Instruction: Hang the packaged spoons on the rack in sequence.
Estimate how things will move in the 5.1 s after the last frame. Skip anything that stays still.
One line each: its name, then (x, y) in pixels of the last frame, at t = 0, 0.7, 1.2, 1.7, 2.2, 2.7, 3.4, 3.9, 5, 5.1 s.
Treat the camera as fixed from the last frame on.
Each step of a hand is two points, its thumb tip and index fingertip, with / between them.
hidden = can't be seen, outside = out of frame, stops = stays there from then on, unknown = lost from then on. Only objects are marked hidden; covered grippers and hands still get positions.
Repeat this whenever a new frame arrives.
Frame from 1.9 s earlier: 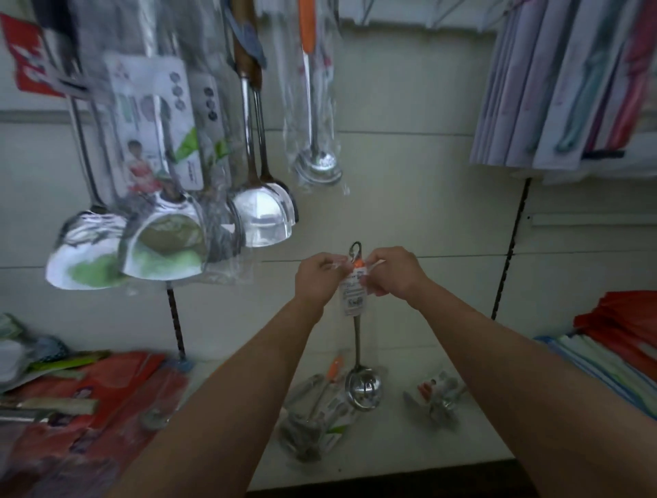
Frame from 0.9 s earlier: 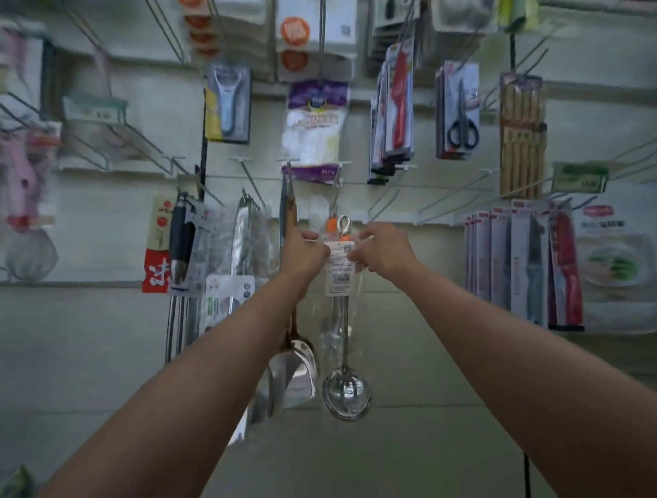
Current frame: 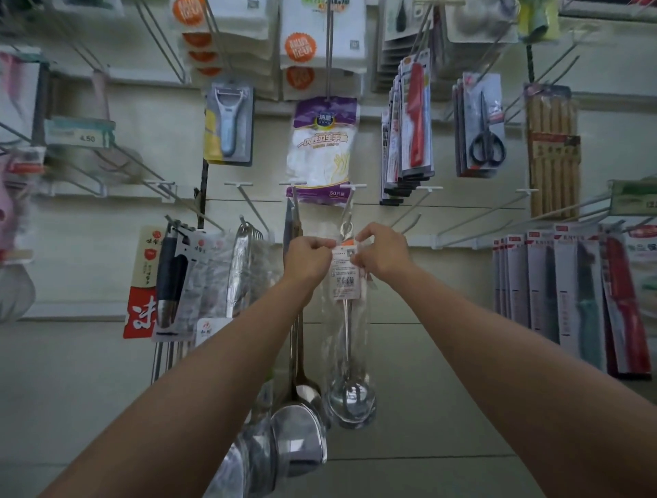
packaged steel ladle with orange handle and white label: (347, 322) (339, 302) stops
left hand: (325, 254)/(336, 245) (355, 326)/(369, 323) (378, 432)/(391, 430) outside outside outside outside outside outside outside
right hand: (351, 259)/(355, 242) (374, 323)/(369, 316) (375, 418)/(385, 422) outside outside outside outside outside outside outside

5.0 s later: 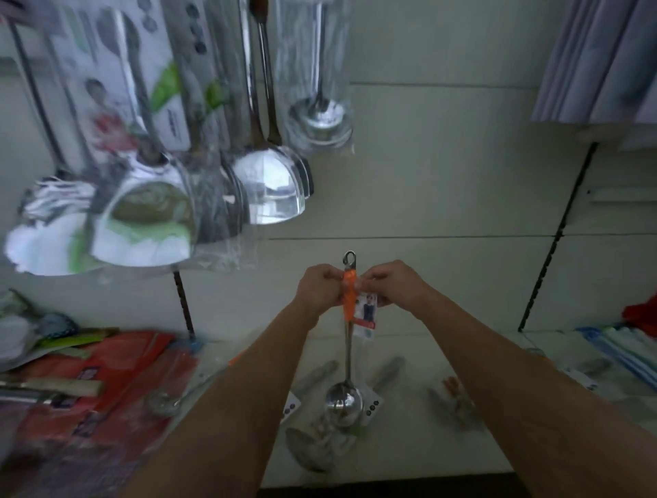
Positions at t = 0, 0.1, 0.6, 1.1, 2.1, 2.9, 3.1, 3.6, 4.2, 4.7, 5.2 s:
packaged steel ladle with orange handle: (349, 342) (351, 341) (360, 304) (332, 213) (337, 32) (328, 32) stops
left hand: (344, 288)/(348, 284) (349, 284)/(354, 279) (363, 221)/(362, 211) (333, 53)/(329, 21) outside (369, 10)/(380, 9) (388, 87)/(404, 86) (352, 243)/(359, 249) (306, 314)/(308, 318) (286, 351)/(286, 358) (285, 355)/(288, 353)
right hand: (354, 289)/(355, 287) (355, 287)/(361, 283) (366, 225)/(374, 221) (354, 65)/(359, 56) outside (381, 12)/(400, 3) (402, 90)/(416, 65) (362, 239)/(372, 240) (327, 311)/(335, 311) (296, 352)/(297, 352) (293, 365)/(294, 361)

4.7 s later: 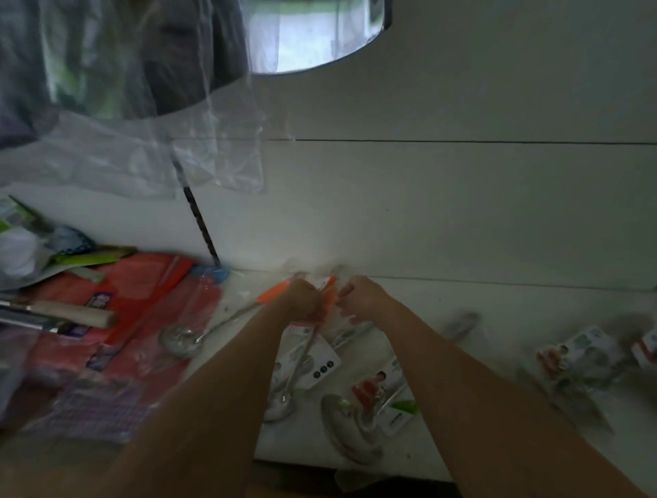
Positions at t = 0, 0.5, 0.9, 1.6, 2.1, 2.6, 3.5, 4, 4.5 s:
packaged steel ladle with orange handle: (305, 351) (312, 352) (324, 348) (337, 313) (325, 319) (382, 268) (420, 163) outside outside
left hand: (324, 297)/(324, 308) (323, 301)/(326, 301) (326, 288)/(332, 285) (345, 241)/(363, 214) (352, 244)/(347, 232) (399, 191)/(406, 192) unknown
right hand: (337, 302)/(339, 304) (333, 315)/(334, 308) (346, 292)/(357, 268) (364, 254)/(361, 254) (350, 259)/(349, 269) (413, 223)/(414, 226) unknown

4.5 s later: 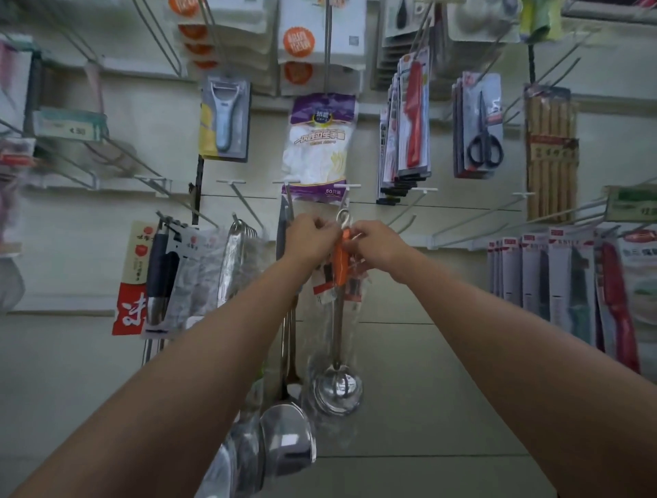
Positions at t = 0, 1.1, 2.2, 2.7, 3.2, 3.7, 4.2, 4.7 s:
packaged steel ladle with orange handle: (339, 313) (335, 299) stops
left hand: (334, 224)/(334, 230) (365, 350)/(374, 350) outside outside outside outside outside outside
right hand: (347, 243)/(340, 246) (383, 341)/(383, 354) outside outside outside outside outside outside

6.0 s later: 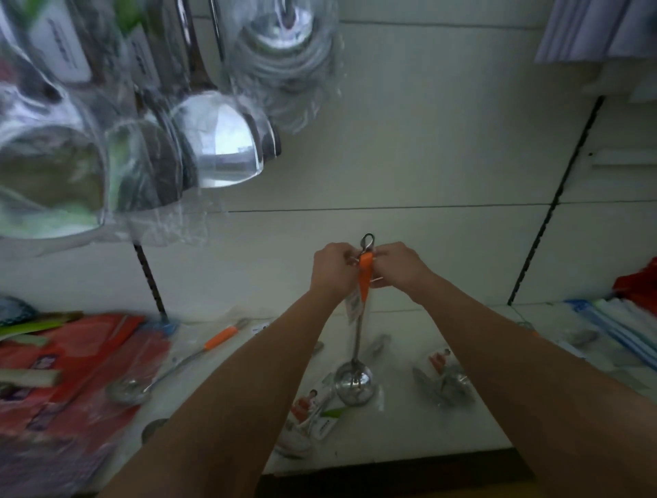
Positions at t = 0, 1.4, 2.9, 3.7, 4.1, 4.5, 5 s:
packaged steel ladle with orange handle: (359, 323) (302, 122) outside outside outside hidden hidden
left hand: (356, 265)/(362, 259) outside outside (368, 188)/(381, 182) (334, 265)/(342, 263) (306, 309)/(313, 309) (288, 347)/(289, 345)
right hand: (361, 269)/(358, 266) outside outside (378, 200)/(383, 182) (339, 265)/(346, 252) (318, 304)/(323, 304) (300, 346)/(307, 347)

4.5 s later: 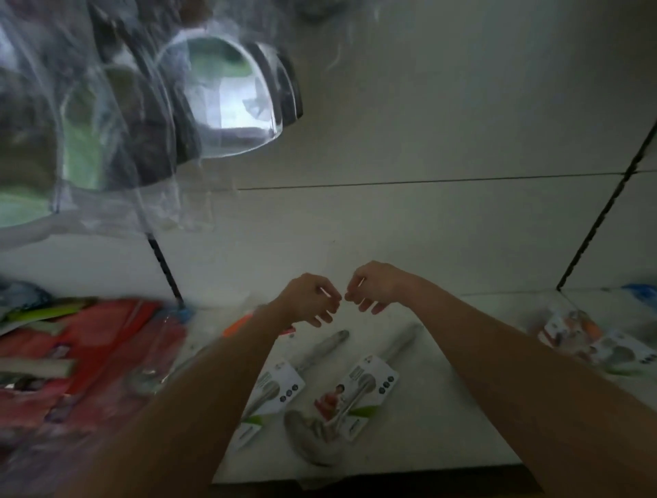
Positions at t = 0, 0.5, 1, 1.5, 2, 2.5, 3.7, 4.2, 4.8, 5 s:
packaged steel ladle with orange handle: (200, 351) (200, 351) (200, 351) (200, 351) (197, 358) (220, 347) (415, 339) (417, 360) stops
left hand: (331, 301)/(338, 300) (311, 340)/(311, 337) (325, 328)/(333, 331) (228, 339)/(232, 341) (169, 374)/(163, 337) (194, 357)/(195, 358) (425, 273)/(407, 240) (414, 292)/(423, 285) (432, 284)/(426, 298) (422, 304)/(417, 280)
right hand: (344, 296)/(349, 295) (324, 339)/(331, 340) (332, 335)/(338, 339) (237, 329)/(239, 338) (214, 338)/(216, 346) (245, 332)/(245, 334) (424, 316)/(418, 318) (418, 281)/(428, 258) (426, 295)/(428, 289) (417, 303)/(419, 290)

